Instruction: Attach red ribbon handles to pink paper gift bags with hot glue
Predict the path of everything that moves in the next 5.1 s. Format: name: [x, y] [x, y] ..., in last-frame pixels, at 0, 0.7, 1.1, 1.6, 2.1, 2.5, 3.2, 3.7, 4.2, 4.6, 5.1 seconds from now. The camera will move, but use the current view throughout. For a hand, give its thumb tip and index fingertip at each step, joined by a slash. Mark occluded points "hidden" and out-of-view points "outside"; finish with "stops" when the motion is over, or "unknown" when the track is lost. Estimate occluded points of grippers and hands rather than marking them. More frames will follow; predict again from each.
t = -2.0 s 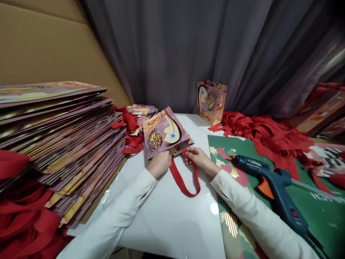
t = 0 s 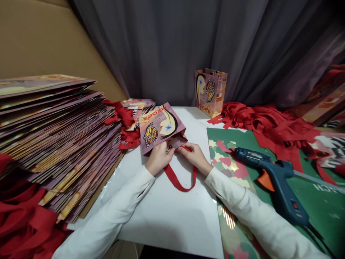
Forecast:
pink butterfly gift bag: [162, 129] [162, 128] [162, 128] [164, 129] [165, 128] [165, 128] [165, 131] [176, 134] [178, 133] [177, 131] [180, 131]
red ribbon handle: [181, 178] [181, 180] [182, 180] [182, 180] [183, 182] [184, 183] [185, 182] [187, 186] [188, 184] [188, 184] [185, 163]
left hand: [172, 149]/[169, 149] [172, 148]/[170, 149] [172, 149]/[170, 149] [175, 150]/[170, 148] [175, 149]/[172, 144] [176, 148]/[174, 144] [179, 150]/[178, 148] [180, 158]/[181, 155] [173, 167]/[179, 159] [165, 173]/[182, 165] [165, 173]/[180, 163]
right hand: [179, 148]/[179, 152] [179, 150]/[177, 156] [178, 150]/[177, 157] [179, 149]/[177, 157] [180, 148]/[180, 153] [180, 147]/[180, 148] [182, 151]/[182, 153] [189, 144]/[184, 136] [188, 140]/[184, 135] [190, 135]/[186, 131] [174, 194]/[173, 176]

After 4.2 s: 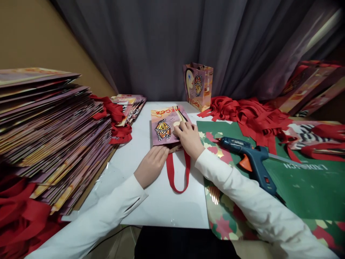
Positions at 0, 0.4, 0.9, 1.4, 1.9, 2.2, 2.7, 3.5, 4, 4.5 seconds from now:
red ribbon handle: [178, 173] [178, 173] [176, 154] [176, 159] [176, 160] [179, 175] stops
blue hot glue gun: [251, 157] [251, 157] [251, 157] [251, 157] [251, 157] [248, 154] [260, 152] [196, 147] [188, 149] [189, 148]
left hand: [164, 158]/[170, 150] [158, 164]/[173, 155] [157, 164]/[171, 154] [157, 165]/[171, 154] [157, 165]/[172, 153] [157, 165]/[172, 154] [157, 165]/[172, 154] [157, 170]/[171, 157] stops
right hand: [178, 132]/[174, 128] [180, 128]/[176, 124] [166, 181]/[164, 166] [170, 185]/[167, 171] [170, 186]/[168, 170] [244, 165]/[256, 169] [250, 172]/[256, 171] [203, 153]/[198, 152] [196, 156]/[194, 155] [197, 153]/[195, 154]

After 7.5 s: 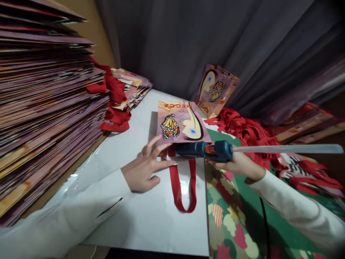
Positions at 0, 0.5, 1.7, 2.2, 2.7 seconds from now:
blue hot glue gun: [208, 150] [197, 152] [212, 153] [221, 152] [219, 152]
left hand: [154, 174]/[177, 163] [153, 173]/[176, 163] [155, 173]/[178, 163] [158, 172]/[177, 164] [161, 173]/[177, 164]
right hand: [212, 162]/[212, 158] [204, 165]/[201, 160] [218, 165]/[217, 160] [229, 163]/[230, 158] [233, 159]/[237, 160]

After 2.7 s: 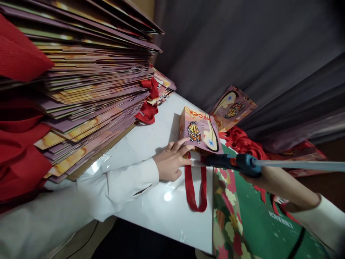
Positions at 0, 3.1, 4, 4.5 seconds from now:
blue hot glue gun: [234, 163] hidden [267, 199] [267, 199]
left hand: [178, 170]/[193, 165] [186, 158]/[192, 158] [184, 153]/[188, 154] [182, 153]/[188, 154]

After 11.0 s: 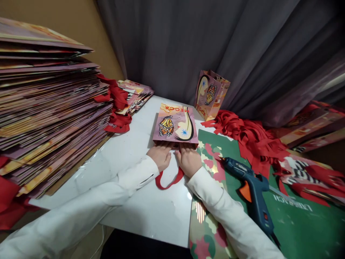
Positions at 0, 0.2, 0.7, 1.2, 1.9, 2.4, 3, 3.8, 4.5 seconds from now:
pink butterfly gift bag: [176, 124] [175, 126] [170, 122] [170, 120] [172, 122] [169, 121] [171, 122] stops
red ribbon handle: [170, 177] [170, 177] [170, 177] [170, 177] [170, 177] [170, 177] [170, 177] [170, 177] [170, 164]
left hand: [169, 153]/[172, 147] [165, 151]/[166, 148] [156, 143]/[157, 145] [154, 139]/[158, 138] [159, 142]/[163, 141] [161, 142]/[169, 139] [159, 142]/[163, 139] [161, 143]/[167, 139] [159, 141]/[161, 138]
right hand: [175, 152]/[179, 150] [177, 150]/[182, 154] [184, 149]/[179, 139] [185, 142]/[182, 141] [186, 143]/[182, 137] [179, 146]/[175, 141] [185, 144]/[183, 143] [186, 142]/[185, 145] [189, 143]/[187, 144]

